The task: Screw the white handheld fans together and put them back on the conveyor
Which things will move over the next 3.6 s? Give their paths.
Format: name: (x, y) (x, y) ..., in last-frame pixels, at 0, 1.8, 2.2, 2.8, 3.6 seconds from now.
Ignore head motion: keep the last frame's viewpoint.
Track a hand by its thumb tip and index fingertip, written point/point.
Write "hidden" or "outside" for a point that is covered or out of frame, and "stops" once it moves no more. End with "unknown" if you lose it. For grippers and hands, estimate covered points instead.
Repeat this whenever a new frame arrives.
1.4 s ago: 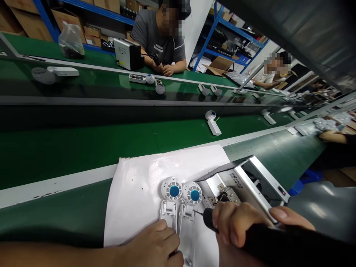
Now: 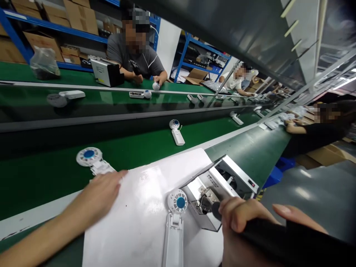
black electric screwdriver: (284, 241) hidden (273, 241) (218, 220) (230, 226)
white handheld fan: (98, 165) (42, 194) (42, 194) (42, 194) hidden
left hand: (118, 187)/(126, 175) outside outside outside outside

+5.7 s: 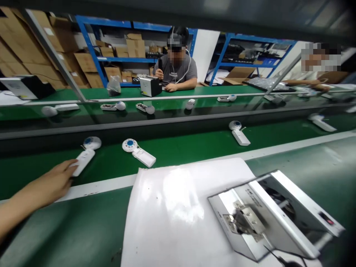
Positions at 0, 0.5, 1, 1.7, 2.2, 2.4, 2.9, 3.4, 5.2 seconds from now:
black electric screwdriver: hidden (322, 261) (275, 232) (231, 204) (232, 216) (289, 248) (275, 257) (260, 221) hidden
white handheld fan: (87, 154) (140, 170) (190, 218) (187, 217) (187, 218) (189, 220) (189, 220) (188, 220) (85, 169)
white handheld fan: (239, 133) (239, 133) (239, 133) (239, 133) (239, 133) (239, 133) (239, 133) (239, 133) (190, 214)
left hand: (91, 170)/(83, 169) (142, 201)/(142, 203) outside outside outside outside outside outside outside

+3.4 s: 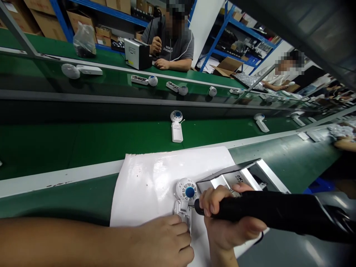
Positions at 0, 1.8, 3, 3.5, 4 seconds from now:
black electric screwdriver: (270, 211) hidden (246, 209) hidden hidden
white handheld fan: (184, 208) (41, 155) (41, 155) (41, 155) hidden
white handheld fan: (177, 126) (188, 205) (184, 206) (186, 209) (186, 208)

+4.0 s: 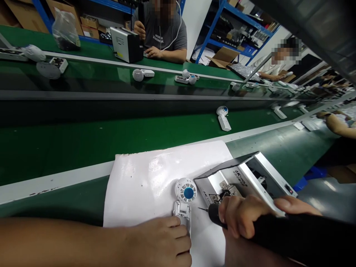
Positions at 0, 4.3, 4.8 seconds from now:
white handheld fan: (183, 208) (21, 153) (21, 153)
white handheld fan: (223, 119) (176, 200) (180, 208)
left hand: outside/(181, 259) (184, 255)/(175, 250) outside/(173, 259)

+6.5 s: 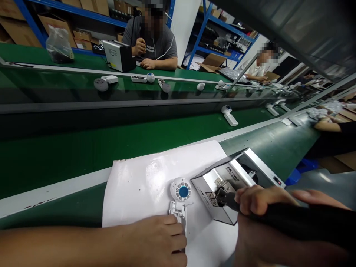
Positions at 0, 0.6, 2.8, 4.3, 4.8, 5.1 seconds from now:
black electric screwdriver: (292, 221) (267, 227) hidden (244, 231) hidden hidden
white handheld fan: (178, 208) (175, 203) (9, 157) (9, 157) (9, 157) hidden
white handheld fan: (229, 116) (229, 116) (229, 116) (176, 210) (173, 207) (179, 201)
left hand: (181, 266)/(175, 258) (185, 260)/(176, 250) (170, 197)/(177, 184) outside/(178, 266) outside outside/(182, 265)
right hand: outside/(294, 193) (305, 266)/(235, 193) unknown

